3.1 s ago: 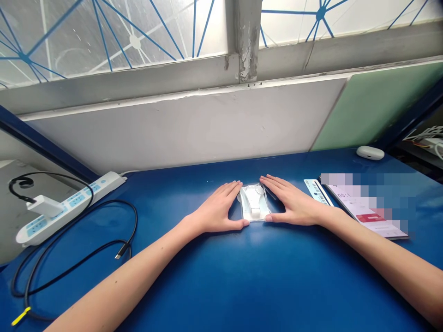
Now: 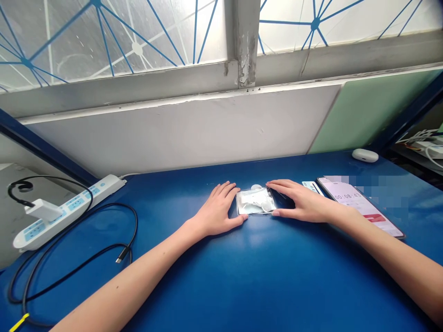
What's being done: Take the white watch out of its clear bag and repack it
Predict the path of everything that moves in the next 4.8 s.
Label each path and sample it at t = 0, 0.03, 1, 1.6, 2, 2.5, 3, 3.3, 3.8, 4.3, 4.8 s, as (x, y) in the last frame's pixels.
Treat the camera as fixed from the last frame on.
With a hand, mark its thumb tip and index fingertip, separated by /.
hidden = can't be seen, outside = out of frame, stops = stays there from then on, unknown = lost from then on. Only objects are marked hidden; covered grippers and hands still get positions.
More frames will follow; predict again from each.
left hand: (247, 218)/(242, 190) (247, 218)/(242, 190) (247, 217)/(242, 191) (246, 213)/(242, 192) (245, 213)/(242, 193) (244, 219)/(241, 177) (248, 219)/(244, 192) stops
right hand: (276, 214)/(265, 185) (275, 213)/(265, 184) (276, 215)/(265, 186) (277, 217)/(264, 187) (275, 197)/(268, 198) (271, 195)/(264, 187) (275, 213)/(265, 188) (274, 216)/(265, 188) (279, 219)/(266, 186) (271, 209)/(263, 183) (272, 201)/(258, 189)

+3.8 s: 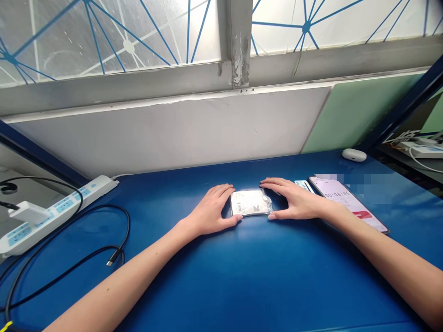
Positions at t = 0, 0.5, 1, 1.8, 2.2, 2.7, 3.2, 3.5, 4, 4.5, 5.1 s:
white wristwatch: hidden hidden hidden hidden hidden hidden hidden hidden (264, 199) (269, 199) (273, 200)
right hand: (272, 219)/(260, 186) (264, 208)/(257, 183) (265, 201)/(252, 189) (269, 198)/(252, 190) (268, 198)/(262, 201) (266, 200)/(259, 196) (264, 205)/(258, 202) (265, 204)/(260, 202) (269, 201)/(265, 196) (267, 208)/(260, 197) (271, 207)/(267, 200)

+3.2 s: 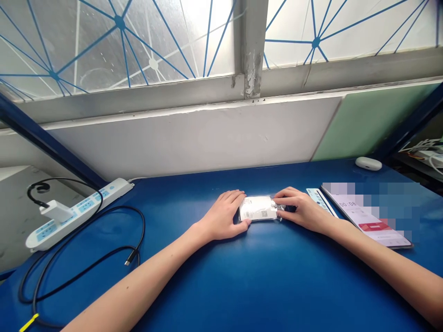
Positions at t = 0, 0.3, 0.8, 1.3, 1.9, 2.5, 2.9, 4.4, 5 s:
clear plastic bag with white label: (260, 208) (260, 208) (260, 208) (260, 207) (258, 208) (258, 207) (258, 209) (244, 201) (244, 201)
white wristwatch: hidden hidden (276, 205) (282, 206) (286, 206) (276, 202) (304, 170) (286, 177) (261, 185)
left hand: (249, 222)/(250, 198) (249, 222)/(250, 198) (248, 222)/(248, 199) (248, 221)/(250, 196) (250, 222)/(250, 200) (252, 219)/(249, 201) (251, 221)/(248, 199) (272, 200)/(278, 209) (268, 195)/(283, 213)
right hand: (276, 211)/(270, 208) (277, 210)/(272, 208) (281, 207)/(277, 203) (280, 214)/(272, 203) (283, 214)/(279, 206) (281, 206)/(273, 203) (308, 175)/(299, 172) (268, 182)/(273, 178) (255, 171)/(241, 176)

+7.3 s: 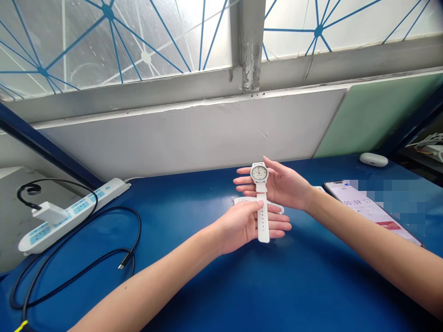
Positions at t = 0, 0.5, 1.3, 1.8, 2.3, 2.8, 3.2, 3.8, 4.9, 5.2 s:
white wristwatch: (260, 182) (261, 183) (264, 182) (263, 181) (263, 180) (262, 181) (260, 181) (274, 165) (253, 182) (259, 184)
left hand: (264, 203)/(282, 213) (267, 204)/(283, 213) (266, 196)/(276, 205) (271, 203)/(284, 211) (275, 203)/(286, 211) (269, 202)/(285, 209) (267, 204)/(282, 209) (240, 182)/(272, 196) (269, 195)/(275, 201) (277, 199)/(284, 208)
right hand: (261, 159)/(239, 173) (261, 159)/(240, 174) (258, 162)/(254, 171) (253, 174)/(241, 174) (254, 174)/(242, 175) (256, 171)/(243, 175) (259, 163)/(242, 175) (276, 147)/(273, 153) (252, 171)/(246, 173) (258, 162)/(243, 175)

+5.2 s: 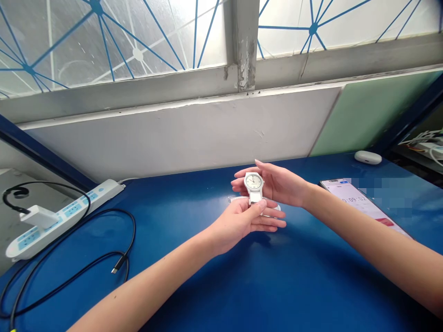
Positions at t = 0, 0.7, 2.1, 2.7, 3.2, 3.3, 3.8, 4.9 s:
white wristwatch: (254, 184) (257, 186) (261, 199) (263, 201) (275, 199) (277, 199) (273, 201) (271, 204)
left hand: (272, 200)/(280, 208) (270, 202)/(283, 216) (249, 203)/(257, 195) (261, 216)/(255, 193) (260, 219)/(258, 200) (260, 217)/(258, 199) (259, 216)/(259, 199) (261, 219)/(261, 199)
right hand: (253, 162)/(238, 175) (260, 154)/(235, 174) (276, 208)/(265, 196) (282, 210)/(270, 198) (290, 206)/(278, 200) (292, 205)/(280, 200) (287, 207)/(273, 199) (284, 211)/(275, 204)

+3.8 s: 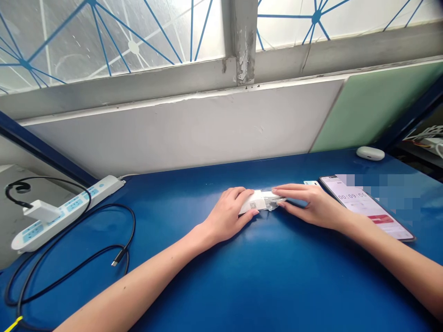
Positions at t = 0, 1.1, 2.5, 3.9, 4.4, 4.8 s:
left hand: (256, 211)/(256, 195) (258, 215)/(258, 195) (259, 222)/(258, 195) (258, 218)/(257, 194) stops
right hand: (284, 203)/(271, 195) (281, 207)/(273, 200) (272, 215)/(261, 198) (263, 226)/(255, 198) (277, 202)/(261, 193) (281, 197)/(272, 199)

